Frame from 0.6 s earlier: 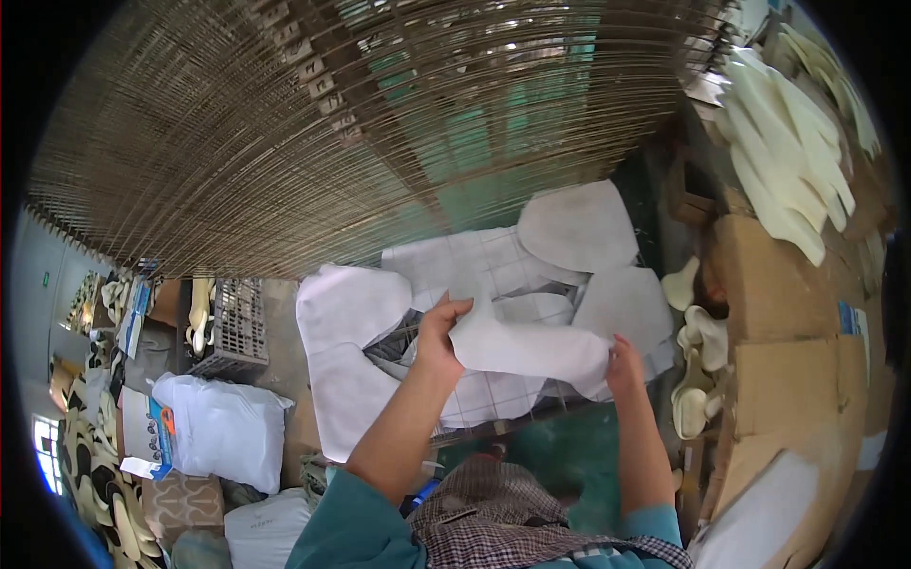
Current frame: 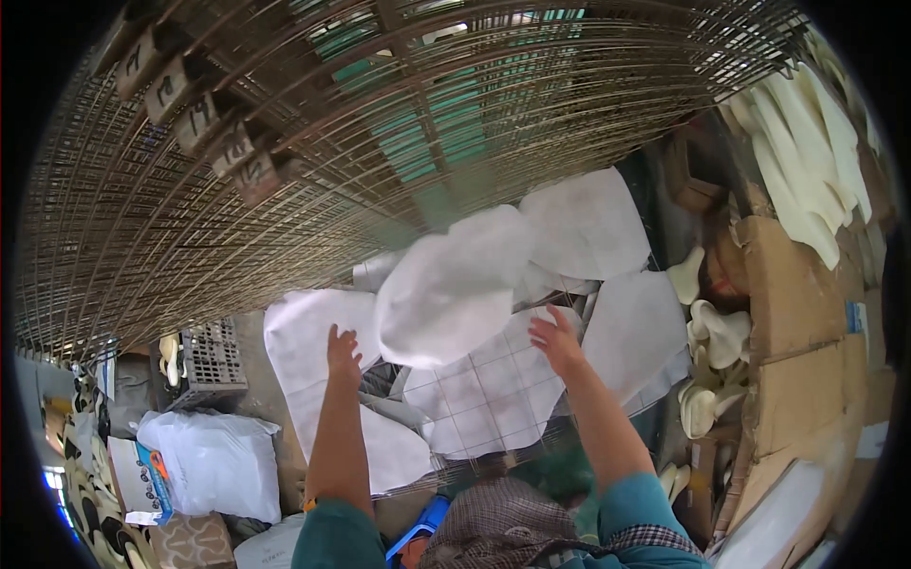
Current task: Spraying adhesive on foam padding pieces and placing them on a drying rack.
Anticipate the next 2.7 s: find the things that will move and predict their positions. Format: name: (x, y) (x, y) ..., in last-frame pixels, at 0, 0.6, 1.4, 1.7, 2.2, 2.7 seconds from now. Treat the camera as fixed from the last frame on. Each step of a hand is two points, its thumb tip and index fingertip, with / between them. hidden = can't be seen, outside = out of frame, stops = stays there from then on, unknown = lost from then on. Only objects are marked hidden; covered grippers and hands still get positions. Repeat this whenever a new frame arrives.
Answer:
white foam padding piece: (772, 521) (772, 521) (772, 521) (766, 529) (741, 516) (627, 471)
left hand: (350, 329)/(341, 325) (600, 448)/(596, 430) (713, 522)/(714, 505) (716, 525)/(716, 519) (695, 517)/(697, 504) (493, 455)/(492, 441)
right hand: (542, 325)/(549, 310) (740, 511)/(743, 518) (737, 557)/(741, 555) outside (752, 534)/(754, 535) (706, 459)/(707, 456)

